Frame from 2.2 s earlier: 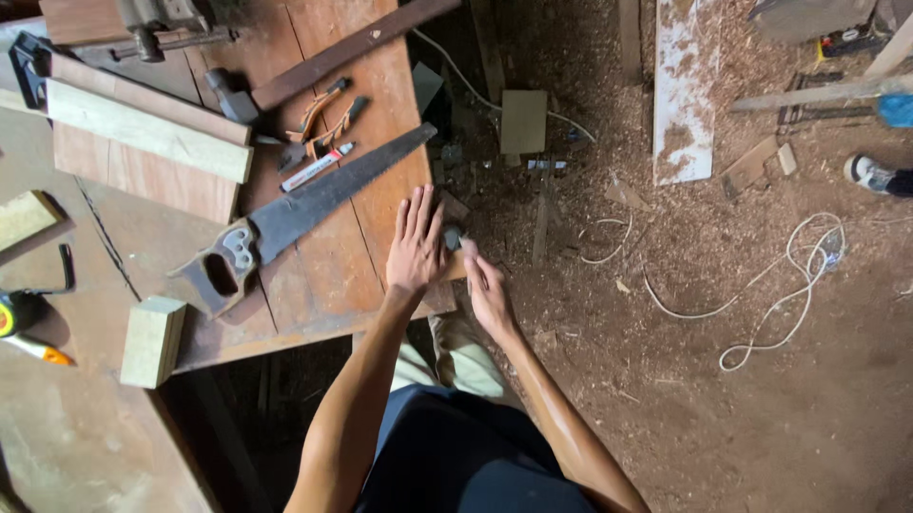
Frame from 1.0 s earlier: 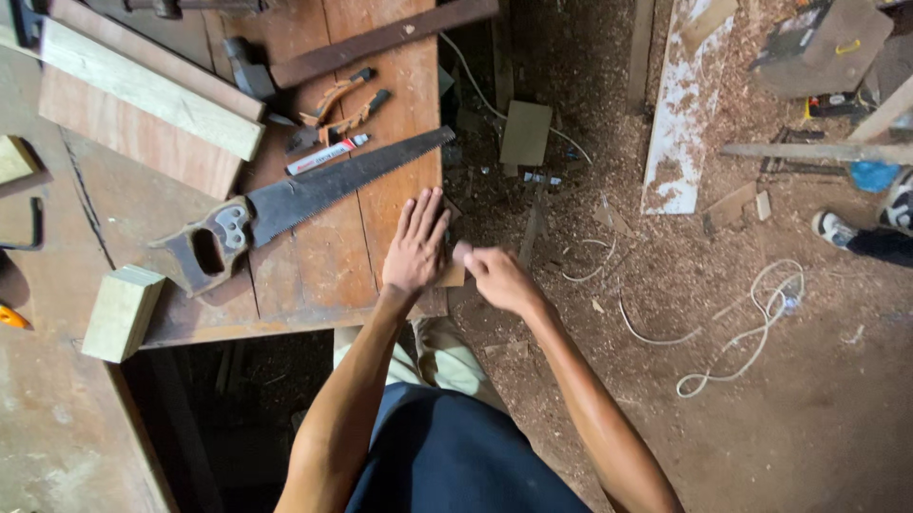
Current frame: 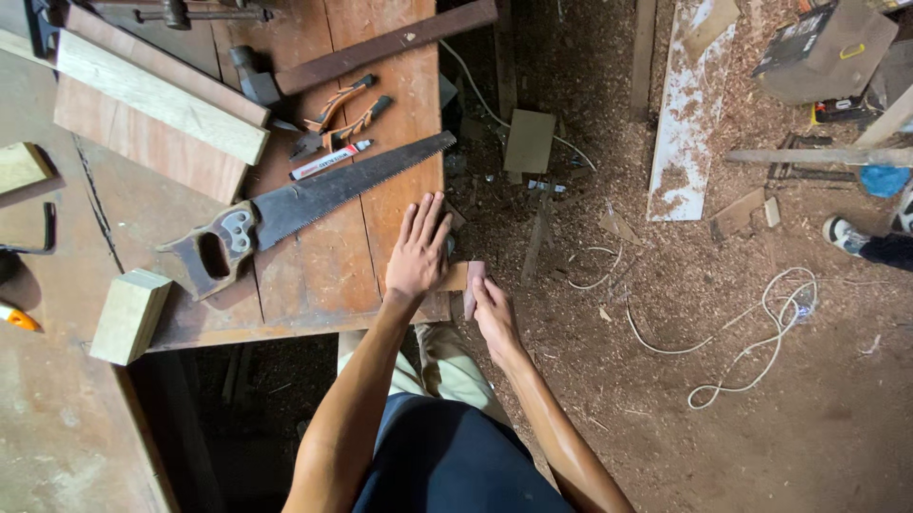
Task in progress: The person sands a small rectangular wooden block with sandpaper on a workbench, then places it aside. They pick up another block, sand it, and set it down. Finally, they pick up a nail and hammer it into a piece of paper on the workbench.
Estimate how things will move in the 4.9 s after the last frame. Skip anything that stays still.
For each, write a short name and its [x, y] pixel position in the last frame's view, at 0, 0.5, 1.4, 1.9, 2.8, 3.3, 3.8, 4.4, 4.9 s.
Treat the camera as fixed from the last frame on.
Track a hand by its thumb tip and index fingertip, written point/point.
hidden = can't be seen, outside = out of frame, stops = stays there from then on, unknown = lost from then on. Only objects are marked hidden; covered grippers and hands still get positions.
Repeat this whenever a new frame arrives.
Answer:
small rectangular wooden block: [449, 276] [447, 281] [450, 272] [452, 267] [452, 265] [451, 266] [449, 264] [443, 265] [432, 270]
folded reddish sandpaper: [474, 282] [469, 267] [461, 257] [466, 281] [462, 280] [460, 281] [459, 280] [518, 269] [508, 322]
left hand: [444, 245]/[447, 211] [444, 245]/[446, 211] [459, 243]/[440, 212] [444, 245]/[443, 214] [446, 249]/[442, 217] [447, 249]/[441, 220] [443, 248]/[441, 219] [441, 238]/[433, 208] [432, 291]/[416, 249]
right hand: [476, 271]/[464, 269] [475, 268]/[458, 274] [460, 284]/[457, 262] [462, 285]/[464, 262] [476, 272]/[467, 269] [478, 269]/[467, 268] [476, 266]/[465, 263] [537, 266]/[524, 257] [524, 313]/[513, 305]

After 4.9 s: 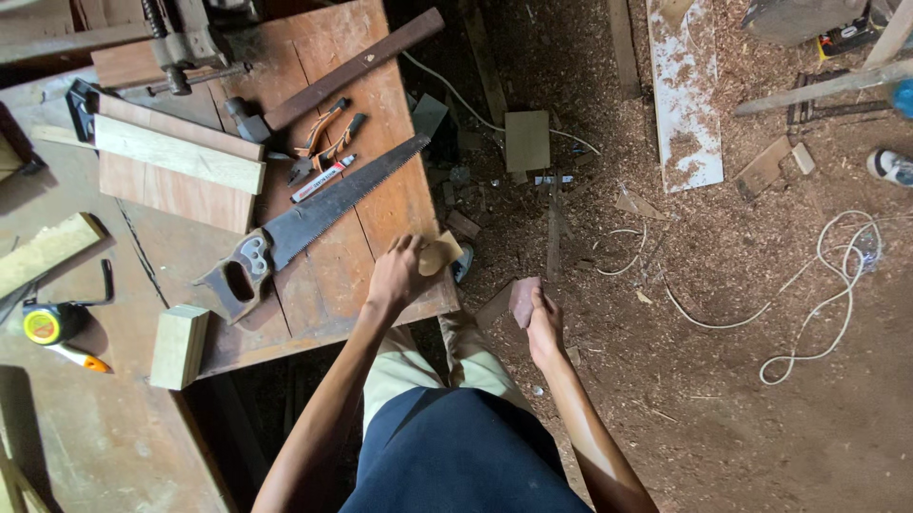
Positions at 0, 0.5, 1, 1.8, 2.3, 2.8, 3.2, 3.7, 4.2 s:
small rectangular wooden block: [437, 255] [436, 272] [432, 263] [459, 268] stops
folded reddish sandpaper: [524, 301] [509, 284] [497, 280] [478, 247] [470, 256] [465, 255] [467, 249] [468, 255] [476, 259]
left hand: [439, 275]/[419, 238] [422, 260]/[408, 247] [427, 255]/[382, 264] [454, 241]/[445, 220] [456, 237]/[447, 217] [456, 243]/[449, 215] [460, 244]/[452, 215] [455, 238]/[450, 214] [453, 237]/[452, 211]
right hand: [537, 289]/[527, 284] [521, 274]/[515, 270] [509, 272]/[507, 267] [481, 256]/[475, 246] [481, 252]/[480, 265] [478, 255]/[476, 262] [477, 254]/[481, 268] [479, 261]/[477, 266] [476, 254]/[474, 241]

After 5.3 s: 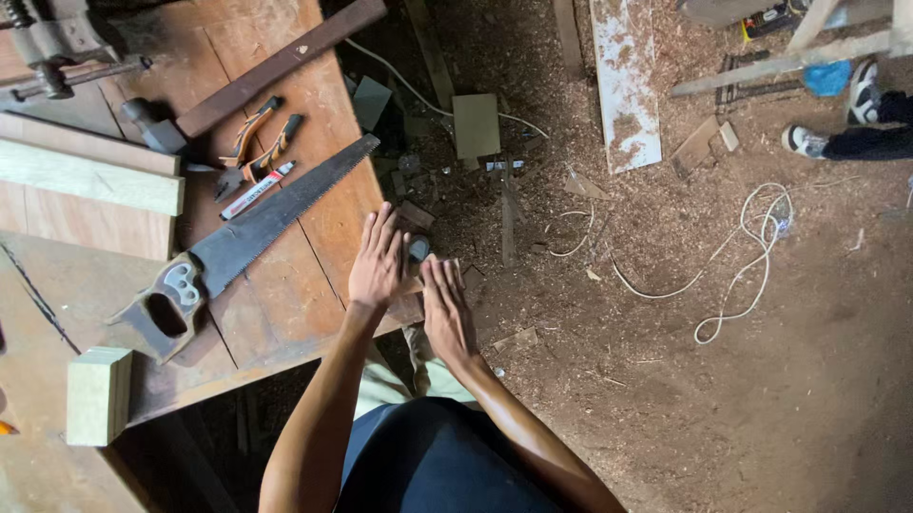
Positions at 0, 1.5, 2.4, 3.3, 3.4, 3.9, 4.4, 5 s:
small rectangular wooden block: [409, 284] [423, 272] [422, 269] [423, 268] [424, 270] [420, 268] stops
folded reddish sandpaper: hidden [445, 256] [445, 254] [448, 260] [453, 274] [444, 256] [437, 237] [462, 274]
left hand: [413, 242]/[397, 217] [416, 242]/[399, 221] [413, 242]/[405, 220] [409, 240]/[405, 214] [412, 240]/[405, 218] [415, 239]/[405, 220] [412, 239]/[402, 217] [364, 259]/[365, 275]
right hand: [426, 293]/[430, 262] [447, 251]/[442, 235] [445, 243]/[443, 257] [451, 246]/[451, 279] [451, 241]/[446, 264] [443, 254]/[446, 240] [439, 250]/[436, 234] [451, 273]/[449, 263]

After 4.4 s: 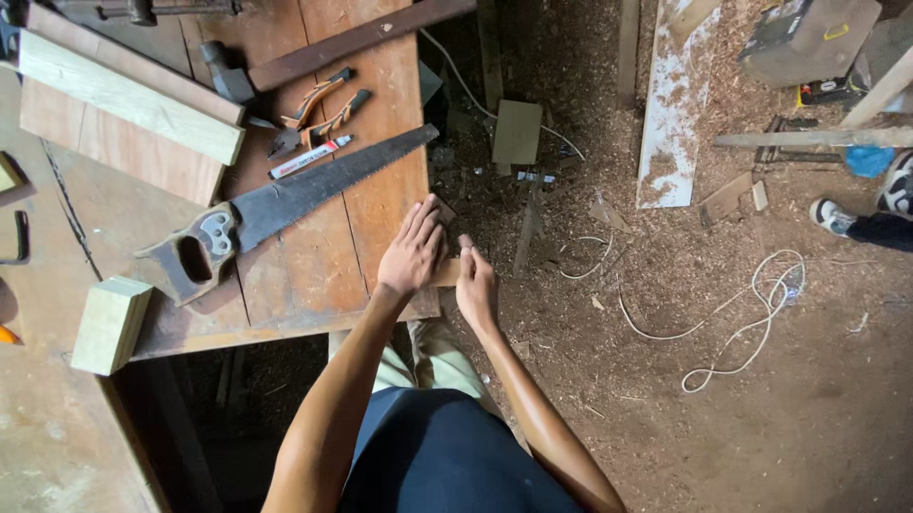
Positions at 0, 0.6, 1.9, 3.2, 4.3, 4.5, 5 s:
small rectangular wooden block: [444, 272] [441, 277] [429, 326] [461, 346] [445, 331] [447, 335] [462, 339]
folded reddish sandpaper: [465, 247] [488, 288] [463, 368] hidden hidden [523, 383] [518, 380]
left hand: [443, 245]/[436, 222] [393, 257]/[389, 272] [438, 297]/[454, 305] [484, 307]/[498, 317] [454, 304]/[473, 312] [459, 308]/[471, 328] [466, 324]/[486, 324]
right hand: [466, 260]/[464, 243] [477, 287]/[477, 276] [468, 387]/[443, 365] [482, 438]/[470, 419] [502, 448]/[472, 416] [498, 453]/[471, 423] [480, 457]/[459, 431]

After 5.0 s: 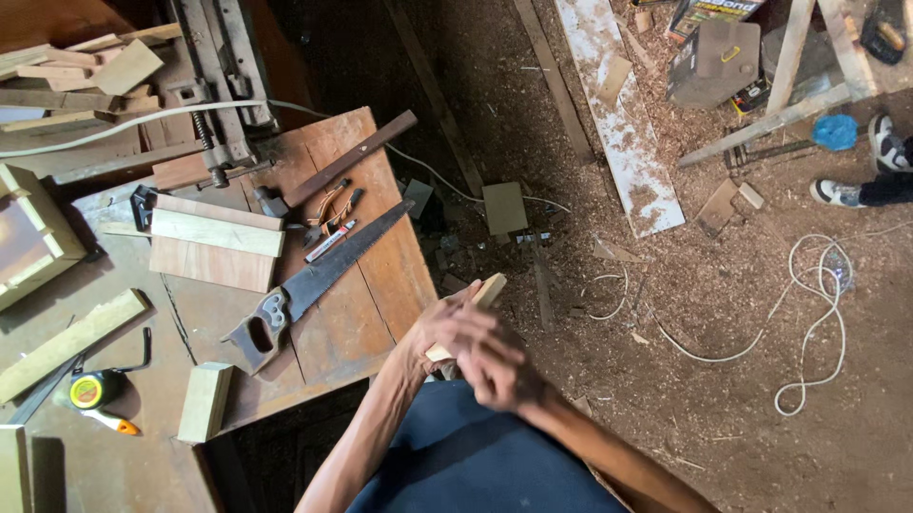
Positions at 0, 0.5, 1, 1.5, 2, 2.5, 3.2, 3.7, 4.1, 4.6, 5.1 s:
small rectangular wooden block: [469, 311] [472, 296] [452, 317] [454, 313] [465, 299] [459, 314] [464, 307] [470, 296] [447, 318] [442, 289] [447, 276]
folded reddish sandpaper: [481, 271] [475, 267] [469, 263] [467, 288] [464, 312] hidden hidden hidden [525, 238] [474, 284] [448, 301]
left hand: [470, 297]/[487, 295] [473, 299]/[486, 304] [474, 300]/[485, 308] [471, 297]/[480, 310] [461, 280]/[475, 296] [464, 306]/[469, 289] [463, 289]/[483, 296] [456, 275]/[469, 297] [447, 271]/[482, 271] [432, 257]/[462, 279] [442, 270]/[460, 271]
right hand: [467, 336]/[448, 319] [461, 343]/[443, 319] [464, 324]/[445, 293] [458, 324]/[438, 309] [462, 328]/[454, 338] [469, 327]/[449, 307] [458, 330]/[449, 327] [454, 344]/[448, 348] [534, 250]/[517, 232] [479, 323]/[465, 298] [441, 323]/[427, 312]

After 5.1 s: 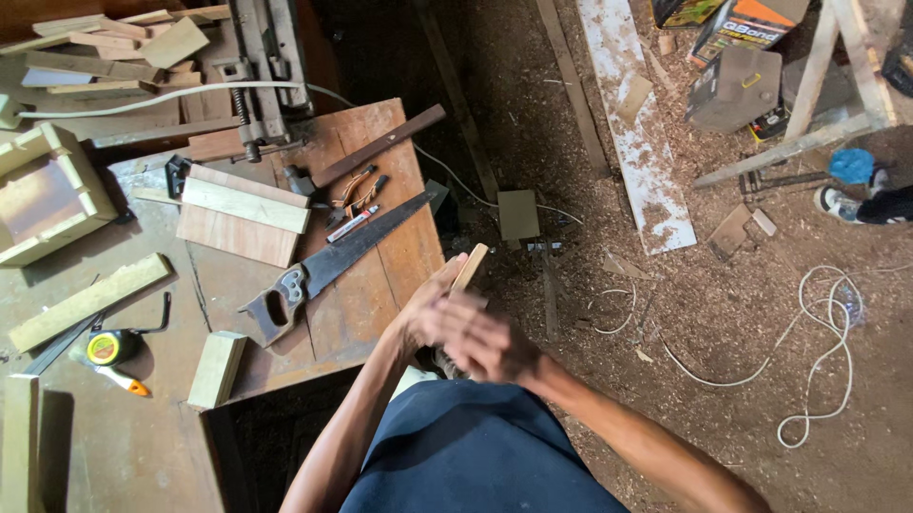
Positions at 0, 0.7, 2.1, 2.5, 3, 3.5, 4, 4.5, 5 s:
small rectangular wooden block: [462, 281] [453, 286] [397, 306] [402, 309] [395, 327] [363, 335] [322, 342] [334, 348] [342, 372]
folded reddish sandpaper: [465, 302] hidden [362, 348] [374, 316] [389, 274] [445, 272] [456, 262] [438, 264] [399, 275]
left hand: [458, 274]/[475, 277] [450, 275]/[471, 287] [400, 278]/[417, 290] [396, 293]/[412, 289] [396, 287]/[424, 295] [361, 297]/[386, 315] [326, 322]/[343, 328] [325, 317]/[359, 335] [318, 358]/[345, 349]
right hand: [457, 323]/[444, 312] [448, 318]/[427, 307] [364, 367]/[366, 350] [381, 328]/[369, 314] [393, 307]/[377, 289] [465, 254]/[444, 252] [447, 266]/[483, 240] [441, 267]/[447, 261] [389, 287]/[391, 250]

